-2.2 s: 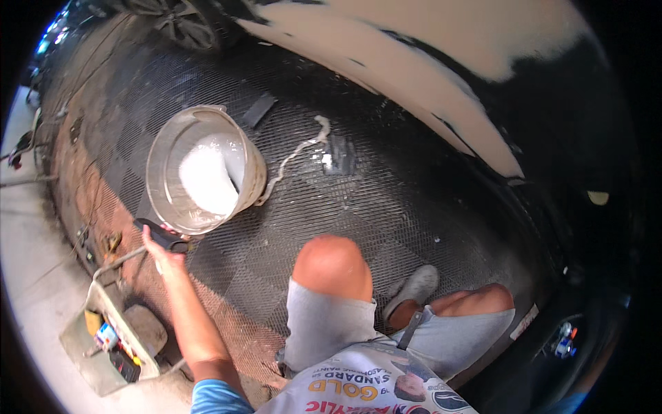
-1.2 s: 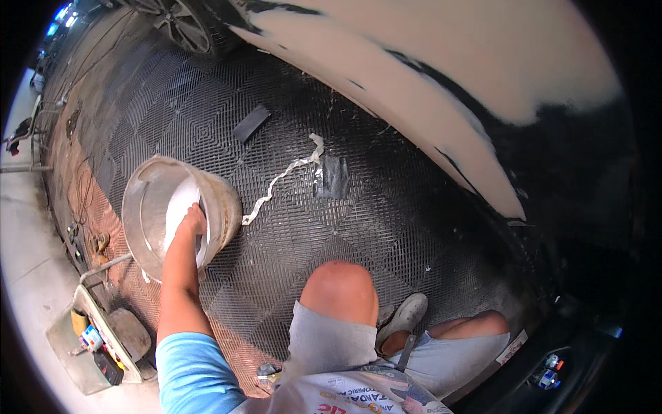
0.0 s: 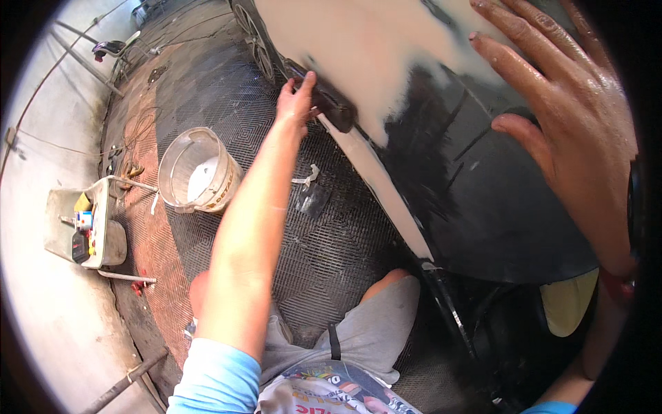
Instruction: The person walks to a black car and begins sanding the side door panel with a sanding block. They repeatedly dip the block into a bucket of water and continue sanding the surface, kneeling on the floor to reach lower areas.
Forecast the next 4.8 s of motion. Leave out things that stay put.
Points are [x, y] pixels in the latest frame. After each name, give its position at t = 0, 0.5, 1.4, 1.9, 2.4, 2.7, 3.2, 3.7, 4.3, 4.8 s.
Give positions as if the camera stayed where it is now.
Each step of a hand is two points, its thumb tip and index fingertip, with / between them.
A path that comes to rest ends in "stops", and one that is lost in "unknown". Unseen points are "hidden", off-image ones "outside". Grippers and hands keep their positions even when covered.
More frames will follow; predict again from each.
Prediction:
long black sanding block: [320, 95] [391, 131] [347, 99] [336, 84] [341, 69] [383, 58] [350, 65] [341, 85] [377, 130] [385, 139]
left hand: [330, 70]/[310, 77] [398, 125]/[360, 106] [345, 87]/[327, 82] [346, 83]/[318, 62] [357, 68]/[326, 45] [401, 72]/[357, 33] [358, 60]/[327, 43] [357, 87]/[328, 65] [386, 133]/[365, 115] [397, 140]/[368, 121]
right hand: [523, 112]/[499, 49] [552, 174]/[545, 87] [537, 224]/[570, 134] [541, 219]/[577, 137] [541, 221]/[580, 133] [540, 224]/[583, 143] [543, 221]/[584, 132] [542, 217]/[585, 128] [548, 212]/[587, 123] [551, 214]/[596, 134]

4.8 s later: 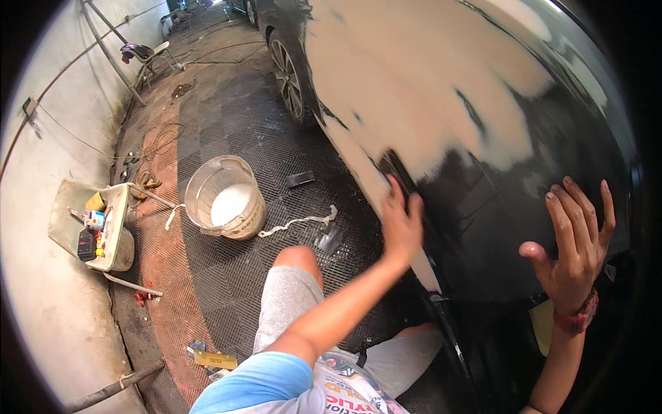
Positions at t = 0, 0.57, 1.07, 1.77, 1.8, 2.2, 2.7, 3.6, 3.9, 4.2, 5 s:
long black sanding block: [405, 194] [425, 192] [419, 159] [385, 126] [392, 131] [391, 125] [387, 137] [374, 161] [405, 188] [403, 190] [377, 145]
left hand: [415, 195]/[392, 177] [429, 198]/[405, 169] [430, 170]/[402, 138] [401, 121]/[368, 102] [417, 132]/[381, 109] [400, 113]/[367, 99] [396, 130]/[365, 113] [379, 155]/[359, 144] [411, 192]/[387, 172] [414, 197]/[390, 178] [383, 138]/[360, 123]

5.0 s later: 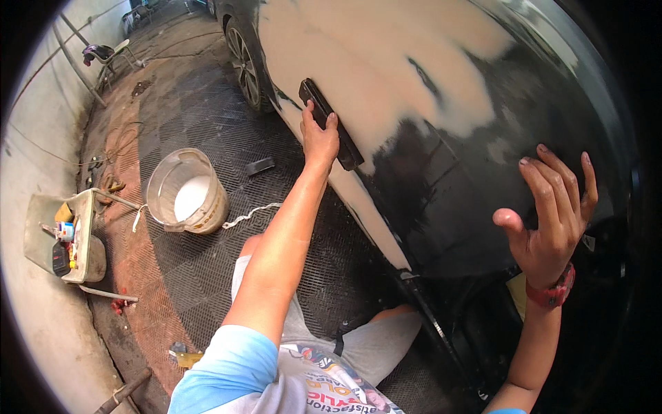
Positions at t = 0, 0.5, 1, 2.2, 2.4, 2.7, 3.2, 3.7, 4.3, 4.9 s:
long black sanding block: [331, 124] [337, 104] [338, 93] [376, 164] [332, 138] [369, 171] [357, 161] [364, 138] [331, 84] [335, 68]
left hand: [336, 117]/[312, 104] [341, 91]/[310, 79] [341, 77]/[312, 68] [383, 175]/[356, 145] [338, 134]/[315, 120] [380, 176]/[349, 156] [366, 167]/[340, 150] [374, 147]/[342, 121] [341, 71]/[311, 65] [343, 50]/[310, 44]

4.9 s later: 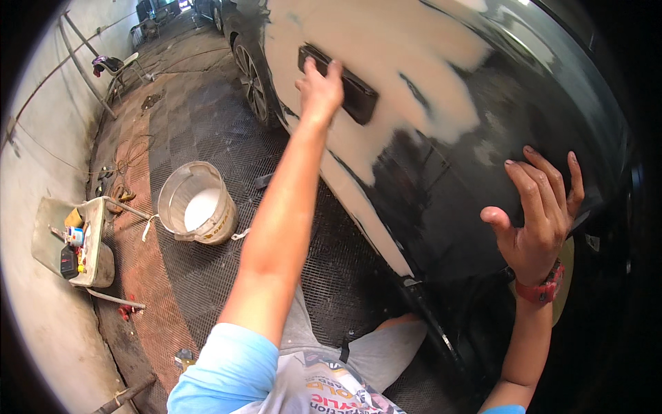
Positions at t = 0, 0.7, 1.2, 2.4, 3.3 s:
long black sanding block: [338, 84] [388, 137] [383, 162] [338, 154] [169, 226]
left hand: [346, 66]/[315, 61] [400, 144]/[361, 113] [396, 172]/[363, 141] [343, 148]/[321, 135] [167, 219]/[168, 226]
right hand: [477, 214]/[515, 170] [482, 219]/[519, 174] [483, 216]/[519, 174] [485, 212]/[519, 171] [552, 199]/[558, 176]

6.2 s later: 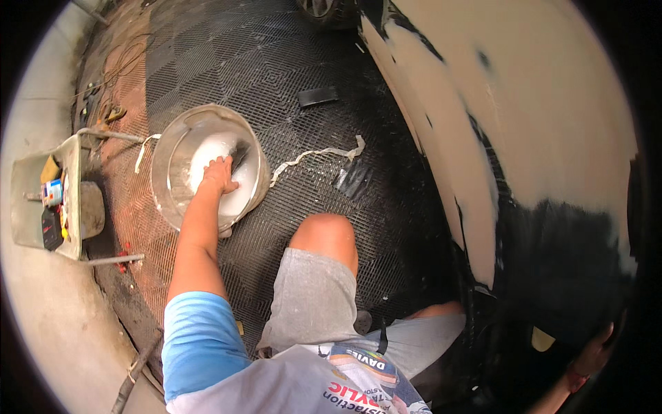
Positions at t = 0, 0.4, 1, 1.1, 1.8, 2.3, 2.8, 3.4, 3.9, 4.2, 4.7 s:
long black sanding block: [237, 158] [214, 146] [161, 117] [178, 57] [480, 46] [570, 182] [573, 193] [566, 159] [574, 172] [530, 81] [480, 89]
left hand: [234, 186]/[225, 160] [226, 186]/[226, 172] [160, 123]/[179, 99] [167, 67]/[200, 37] [517, 25]/[475, 18] [582, 186]/[572, 126] [572, 196]/[587, 149] [574, 176]/[569, 116] [579, 176]/[585, 120] [555, 78]/[511, 21] [497, 74]/[458, 44]

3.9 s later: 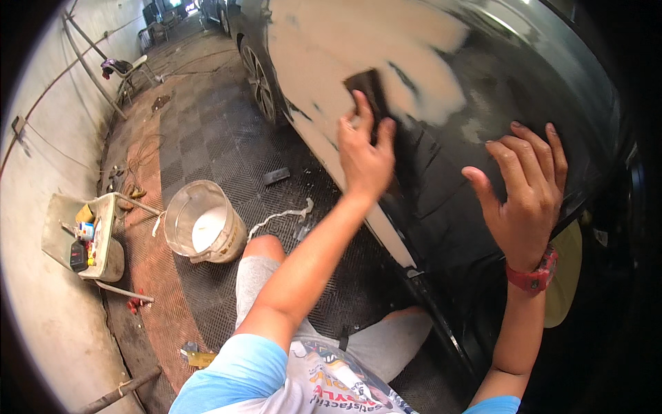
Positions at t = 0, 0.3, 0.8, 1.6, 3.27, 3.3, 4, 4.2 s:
long black sanding block: [374, 122] [334, 99] [331, 124] [373, 176] [328, 104] [326, 103] [378, 104] [326, 78]
left hand: [384, 121]/[352, 89] [339, 85]/[311, 77] [330, 109]/[312, 106] [379, 172]/[348, 154] [341, 99]/[316, 87] [347, 101]/[321, 87] [386, 104]/[359, 79] [335, 68]/[311, 63]
right hand: [469, 167]/[496, 149] [470, 167]/[496, 148] [472, 163]/[498, 147] [475, 169]/[501, 151] [483, 166]/[506, 151] [482, 165]/[505, 149] [474, 171]/[501, 153] [470, 170]/[500, 150]

